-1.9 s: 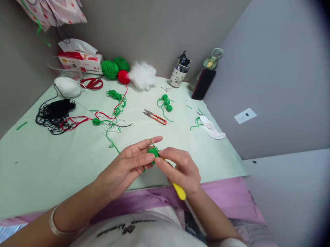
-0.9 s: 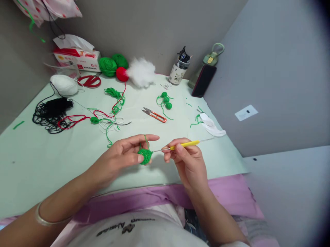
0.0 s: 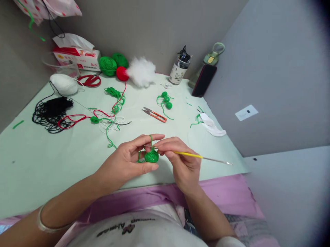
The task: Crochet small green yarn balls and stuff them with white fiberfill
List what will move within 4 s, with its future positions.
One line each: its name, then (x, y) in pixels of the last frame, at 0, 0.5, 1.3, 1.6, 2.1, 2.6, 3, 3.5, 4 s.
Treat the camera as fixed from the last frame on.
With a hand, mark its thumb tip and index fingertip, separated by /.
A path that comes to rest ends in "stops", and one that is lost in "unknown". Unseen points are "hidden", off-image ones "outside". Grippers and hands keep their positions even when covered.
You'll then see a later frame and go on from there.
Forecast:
yellow-handled crochet hook: (188, 154) (192, 151) (190, 148) (189, 144) (187, 143) (184, 138) (191, 141) (191, 155) (172, 192)
small green crochet ball in progress: (152, 156) (152, 154) (152, 151) (152, 149) (152, 154) (151, 152) (150, 154) (148, 156) (149, 148)
left hand: (162, 165)/(164, 136) (152, 154)/(163, 141) (158, 157)/(157, 128) (157, 153)/(155, 124) (159, 158)/(159, 132) (154, 156)/(156, 131) (155, 157)/(161, 134) (152, 159)/(161, 139) (150, 147)/(152, 131)
right hand: (166, 150)/(159, 148) (172, 150)/(164, 151) (173, 145)/(165, 146) (175, 141)/(168, 144) (171, 143)/(165, 145) (175, 139)/(167, 144) (176, 145)/(166, 148) (167, 156)/(157, 157) (155, 161)/(146, 162)

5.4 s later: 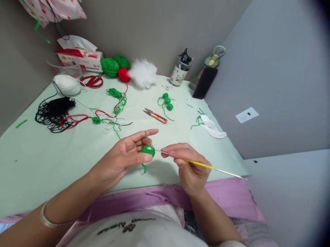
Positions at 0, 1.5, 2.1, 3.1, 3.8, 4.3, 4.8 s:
yellow-handled crochet hook: (199, 164) (193, 142) (170, 190) (195, 153) (188, 145) (193, 156) (186, 151)
small green crochet ball in progress: (148, 151) (154, 157) (156, 152) (147, 156) (146, 157) (157, 157) (153, 156)
left hand: (155, 155)/(158, 131) (161, 164)/(164, 144) (156, 150)/(158, 135) (152, 147)/(163, 139) (150, 145)/(165, 141) (161, 162)/(166, 141) (163, 162)/(162, 135)
right hand: (175, 158)/(169, 155) (180, 146)/(172, 150) (161, 161)/(151, 161) (178, 152)/(172, 151) (177, 143)/(171, 147) (174, 154)/(169, 153) (169, 152)/(163, 149)

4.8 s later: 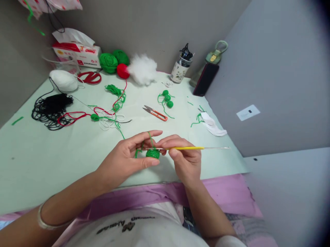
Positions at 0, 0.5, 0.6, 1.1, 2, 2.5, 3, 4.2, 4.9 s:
yellow-handled crochet hook: (187, 148) (187, 141) (183, 136) (192, 148) (179, 185) (198, 174) (201, 164) (193, 151) (189, 153)
small green crochet ball in progress: (153, 154) (152, 153) (153, 153) (150, 155) (149, 146) (152, 151) (147, 149) (154, 154) (152, 152)
left hand: (162, 160)/(161, 132) (161, 159)/(160, 131) (160, 158)/(161, 132) (161, 160)/(160, 135) (153, 147)/(152, 126) (158, 150)/(160, 130) (155, 153)/(153, 122) (160, 160)/(161, 135) (159, 158)/(155, 125)
right hand: (169, 150)/(162, 147) (173, 144)/(166, 144) (174, 139)/(167, 142) (170, 152)/(163, 152) (161, 159)/(152, 151) (170, 158)/(165, 153) (174, 156)/(170, 154) (171, 148)/(165, 146) (166, 149)/(163, 147)

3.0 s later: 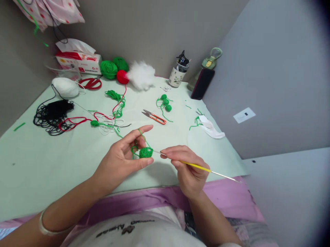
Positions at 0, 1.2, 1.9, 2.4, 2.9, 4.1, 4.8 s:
yellow-handled crochet hook: (196, 167) (189, 154) (186, 156) (186, 145) (185, 168) (188, 144) (177, 191)
small green crochet ball in progress: (146, 153) (153, 158) (151, 156) (149, 157) (147, 155) (151, 156) (150, 153)
left hand: (154, 156)/(151, 126) (158, 163)/(159, 138) (158, 162)/(154, 129) (156, 160)/(158, 137) (154, 157)/(157, 135) (158, 162)/(158, 138) (154, 154)/(155, 135)
right hand: (172, 160)/(167, 157) (168, 152)/(163, 149) (163, 153)/(161, 150) (172, 148)/(166, 151) (161, 162)/(152, 160) (173, 147)/(165, 148) (157, 162)/(149, 159)

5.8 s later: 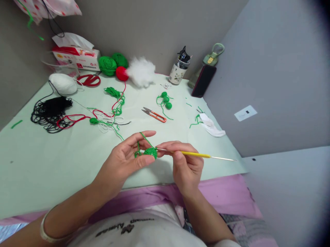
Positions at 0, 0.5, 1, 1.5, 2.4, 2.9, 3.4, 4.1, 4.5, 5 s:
yellow-handled crochet hook: (195, 154) (195, 151) (194, 154) (191, 148) (191, 168) (174, 187) (193, 166) (192, 146) (189, 146) (192, 143)
left hand: (155, 153)/(154, 133) (148, 145)/(161, 138) (155, 153)/(161, 137) (160, 160)/(155, 128) (157, 157)/(156, 130) (154, 150)/(153, 130) (155, 156)/(153, 129) (156, 155)/(159, 134) (158, 159)/(155, 131) (157, 157)/(155, 133)
right hand: (175, 152)/(168, 149) (179, 149)/(171, 149) (175, 150)/(166, 150) (175, 149)/(167, 151) (166, 161)/(156, 160) (161, 159)/(152, 156) (172, 159)/(165, 154) (180, 145)/(172, 146) (176, 147)/(168, 149) (179, 145)/(170, 149)

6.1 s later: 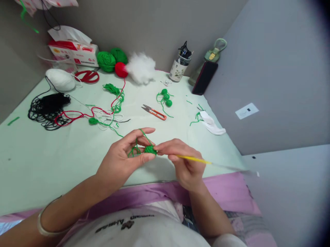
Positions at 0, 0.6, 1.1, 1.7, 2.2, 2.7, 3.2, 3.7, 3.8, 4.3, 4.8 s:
yellow-handled crochet hook: (192, 159) (170, 194) (181, 182) (195, 167) (189, 144) (188, 148) (188, 147) (187, 147) (188, 145) (194, 156) (195, 168)
small green crochet ball in progress: (151, 150) (154, 151) (149, 151) (147, 149) (144, 153) (153, 154) (153, 156) (151, 152) stops
left hand: (156, 152)/(154, 131) (156, 150)/(152, 130) (158, 155)/(153, 126) (149, 146)/(148, 125) (148, 142)/(158, 137) (156, 150)/(160, 134) (159, 161)/(157, 132) (158, 157)/(154, 123) (157, 156)/(153, 121) (155, 155)/(153, 120) (157, 156)/(153, 125)
right hand: (169, 156)/(159, 155) (156, 163)/(146, 168) unknown

